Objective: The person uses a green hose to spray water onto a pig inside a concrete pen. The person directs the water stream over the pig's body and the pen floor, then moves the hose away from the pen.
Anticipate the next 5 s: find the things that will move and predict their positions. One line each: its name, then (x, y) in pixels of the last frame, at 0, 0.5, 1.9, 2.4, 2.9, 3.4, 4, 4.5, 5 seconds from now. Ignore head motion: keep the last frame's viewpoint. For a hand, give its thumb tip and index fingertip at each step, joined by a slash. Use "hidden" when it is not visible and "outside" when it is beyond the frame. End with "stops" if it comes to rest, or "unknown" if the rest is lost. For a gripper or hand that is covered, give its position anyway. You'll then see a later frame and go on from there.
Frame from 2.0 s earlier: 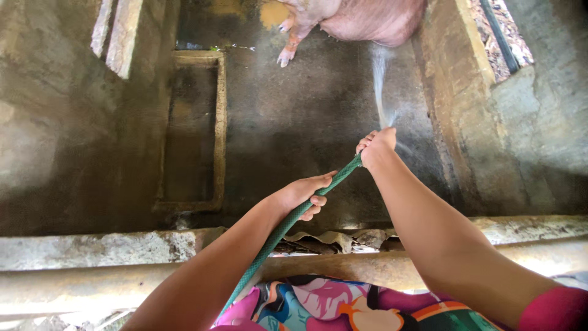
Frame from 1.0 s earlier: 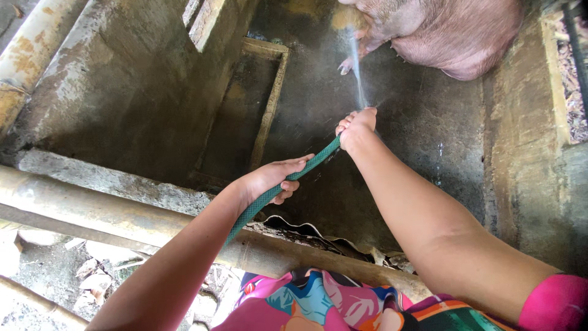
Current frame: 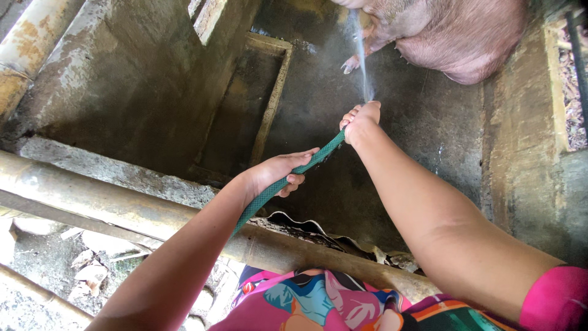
green garden hose: (305, 166) (306, 173) (258, 144) (282, 188) (284, 209) (280, 206) (284, 201) (268, 212) (260, 187)
left hand: (310, 155)/(321, 151) (312, 161)/(322, 156) (246, 144)/(263, 133) (271, 187)/(284, 175) (267, 226)/(284, 206) (276, 227)/(266, 195) (253, 243)/(249, 216) (190, 284)/(179, 275) (157, 252)/(154, 257)
right hand: (371, 102)/(363, 113) (371, 108)/(365, 121) (321, 59)/(306, 75) (343, 128)/(331, 138) (338, 166)/(333, 170) (367, 162)/(363, 167) (410, 153)/(403, 156) (398, 165)/(393, 166) (400, 184)/(395, 185)

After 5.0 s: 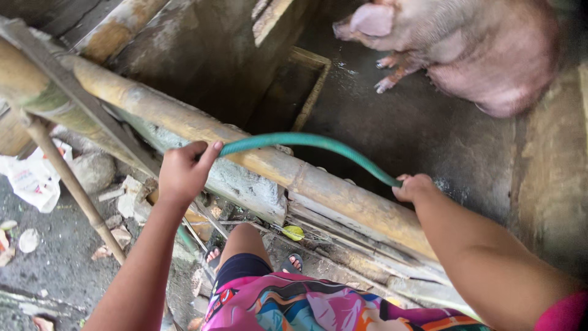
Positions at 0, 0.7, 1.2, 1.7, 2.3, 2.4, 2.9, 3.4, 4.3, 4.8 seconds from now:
green garden hose: (299, 139) (295, 171) (283, 188) (228, 271) (246, 314) (249, 315) (254, 300) (248, 293) (253, 283) (255, 282)
left hand: (219, 145)/(211, 156) (223, 188)/(223, 195) (208, 239)/(211, 234) (163, 318)/outside (224, 314)/outside (227, 312)/(239, 330) (240, 282)/(247, 297) (235, 270)/(243, 282) (242, 252)/(251, 264) (245, 253)/(254, 264)
right hand: (421, 179)/(416, 177) (442, 186)/(433, 181) (430, 79)/(421, 95) (286, 166)/(278, 176) (273, 228)/(273, 224) (271, 229)/(270, 225) (272, 229)/(271, 224) (262, 227)/(260, 223) (260, 226)/(258, 224) (258, 232)/(257, 229)

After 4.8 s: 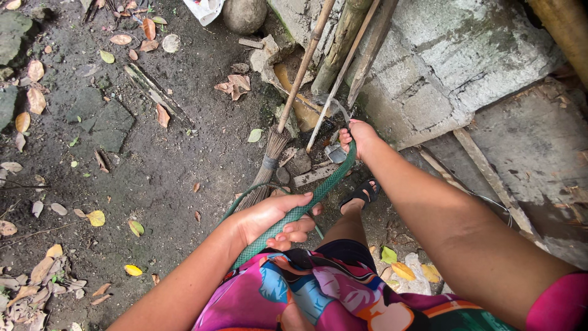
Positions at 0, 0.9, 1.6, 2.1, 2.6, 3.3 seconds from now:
green garden hose: (317, 195) (308, 194) (305, 187) (306, 185) (308, 188) (292, 182)
left hand: (311, 194)/(316, 214) (301, 194)/(304, 214) (297, 188)/(300, 210) (297, 188)/(300, 209) (300, 190)/(310, 210) (279, 197)/(290, 176)
right hand: (349, 125)/(349, 121) (341, 129)/(339, 125) (339, 123)/(339, 118) (341, 117)/(341, 112) (341, 123)/(339, 119) (320, 115)/(318, 111)

